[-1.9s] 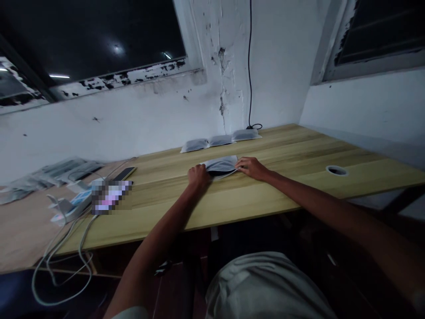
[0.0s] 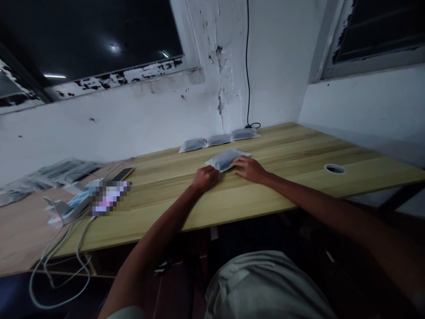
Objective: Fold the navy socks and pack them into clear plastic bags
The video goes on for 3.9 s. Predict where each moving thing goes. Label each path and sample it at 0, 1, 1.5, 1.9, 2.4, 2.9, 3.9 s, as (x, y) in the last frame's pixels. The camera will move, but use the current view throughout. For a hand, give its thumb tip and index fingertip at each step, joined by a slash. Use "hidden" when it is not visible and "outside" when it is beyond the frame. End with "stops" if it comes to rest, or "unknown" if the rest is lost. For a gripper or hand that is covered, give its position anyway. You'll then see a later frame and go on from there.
navy socks: (224, 160) (227, 159) (223, 166) (229, 172) (230, 167) (250, 144) (232, 165)
clear plastic bag: (225, 159) (225, 158) (223, 163) (230, 163) (229, 162) (208, 159) (180, 165)
left hand: (218, 174)/(217, 177) (210, 163)/(208, 165) (212, 168)/(212, 170) (223, 174)/(225, 173) (218, 167)/(218, 167) (195, 165)/(197, 165) (221, 181)/(227, 174)
right hand: (235, 171)/(230, 167) (245, 157)/(244, 158) (236, 168)/(231, 169) (235, 175)/(228, 170) (235, 168)/(229, 164) (257, 139)/(258, 142) (247, 158)/(244, 145)

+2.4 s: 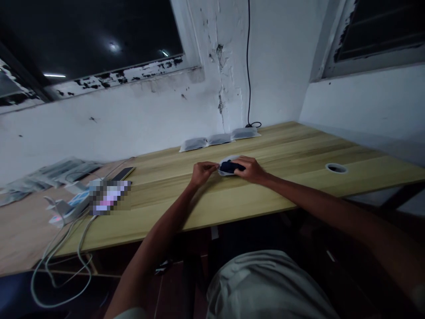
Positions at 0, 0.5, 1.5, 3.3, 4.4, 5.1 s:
navy socks: (230, 167) (251, 144) (233, 165) (233, 167) (231, 174) (232, 173)
clear plastic bag: (230, 162) (209, 159) (180, 165) stops
left hand: (219, 167)/(219, 167) (195, 165)/(197, 164) (222, 180)/(227, 173) (203, 161)/(199, 163) (213, 173)/(209, 165) unknown
right hand: (235, 168)/(230, 164) (258, 138)/(258, 141) (248, 158)/(245, 145) (256, 154)/(259, 151) (243, 168)/(241, 156) (268, 158)/(264, 150)

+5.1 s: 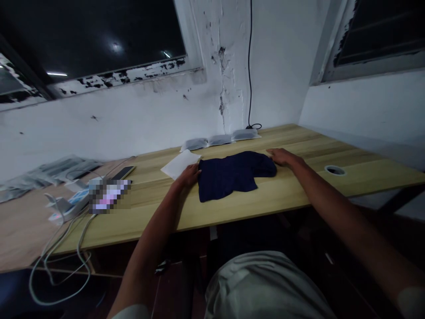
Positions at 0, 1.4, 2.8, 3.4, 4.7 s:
navy socks: (232, 174) (230, 173) (225, 166) (221, 166) (241, 166)
right hand: (268, 159)/(264, 152) (264, 165)/(255, 166) (246, 151)/(245, 154) (238, 164)/(233, 160) (244, 168)/(245, 159)

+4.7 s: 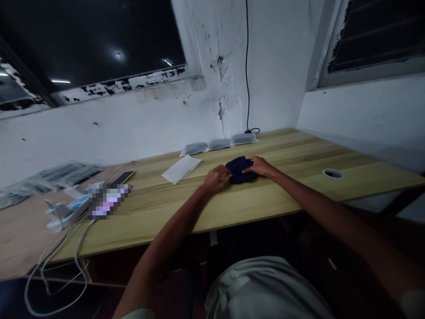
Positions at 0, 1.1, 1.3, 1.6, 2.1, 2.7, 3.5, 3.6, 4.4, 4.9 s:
navy socks: (240, 170) (225, 180) (228, 183) (231, 177) (235, 177) (228, 174) (226, 171) (226, 171) (224, 167) (229, 161)
clear plastic bag: (181, 168) (227, 166) (236, 166) (233, 163) (232, 163) (230, 165) (219, 170) (219, 170) (220, 168) (229, 161)
right hand: (243, 172)/(245, 163) (235, 182)/(226, 175) (238, 185)/(224, 182) (240, 176)/(230, 173) (234, 179)/(230, 174) (236, 176)/(226, 171) (239, 175)/(235, 175) (239, 174)/(236, 176) (237, 176)/(237, 178) (238, 165)/(241, 167)

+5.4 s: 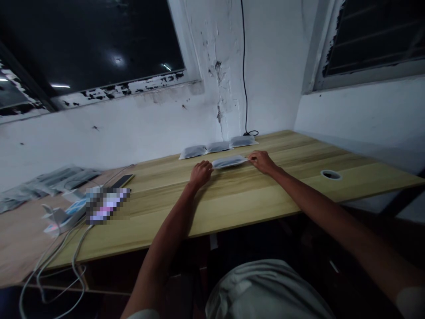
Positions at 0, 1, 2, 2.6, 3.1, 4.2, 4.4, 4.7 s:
left hand: (212, 170)/(212, 171) (229, 183)/(231, 178) (211, 176)/(207, 175) (211, 176)/(211, 172) (228, 182)/(228, 183) (207, 170)/(210, 172) (209, 176)/(210, 173) (212, 174)/(212, 175)
right hand: (249, 161)/(248, 163) (243, 175)/(238, 172) (252, 166)/(255, 162) (246, 169)/(246, 167) (235, 181)/(232, 178) (249, 166)/(247, 165) (250, 166)/(248, 166) (246, 168)/(241, 167)

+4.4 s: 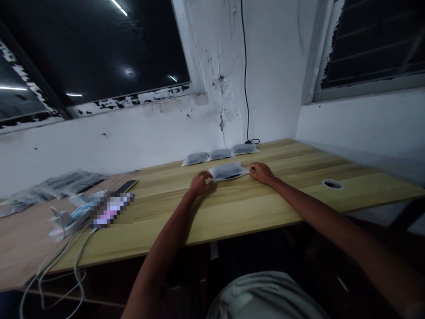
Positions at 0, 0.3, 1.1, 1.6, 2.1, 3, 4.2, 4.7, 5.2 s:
navy socks: (227, 171) (228, 175) (233, 179) (236, 184) (237, 181) (237, 176) (235, 176) (236, 175) (239, 176)
clear plastic bag: (227, 171) (227, 172) (235, 173) (237, 174) (236, 176) (203, 170) stops
left hand: (212, 182)/(213, 180) (214, 180)/(214, 181) (224, 182)/(226, 182) (226, 185)/(227, 186) (228, 183)/(227, 185) (224, 182)/(222, 179) (211, 181)/(211, 185) (227, 185)/(229, 179) (214, 180)/(213, 176)
right hand: (252, 173)/(250, 173) (248, 176)/(243, 174) (235, 187)/(231, 179) (241, 189)/(233, 182) unknown

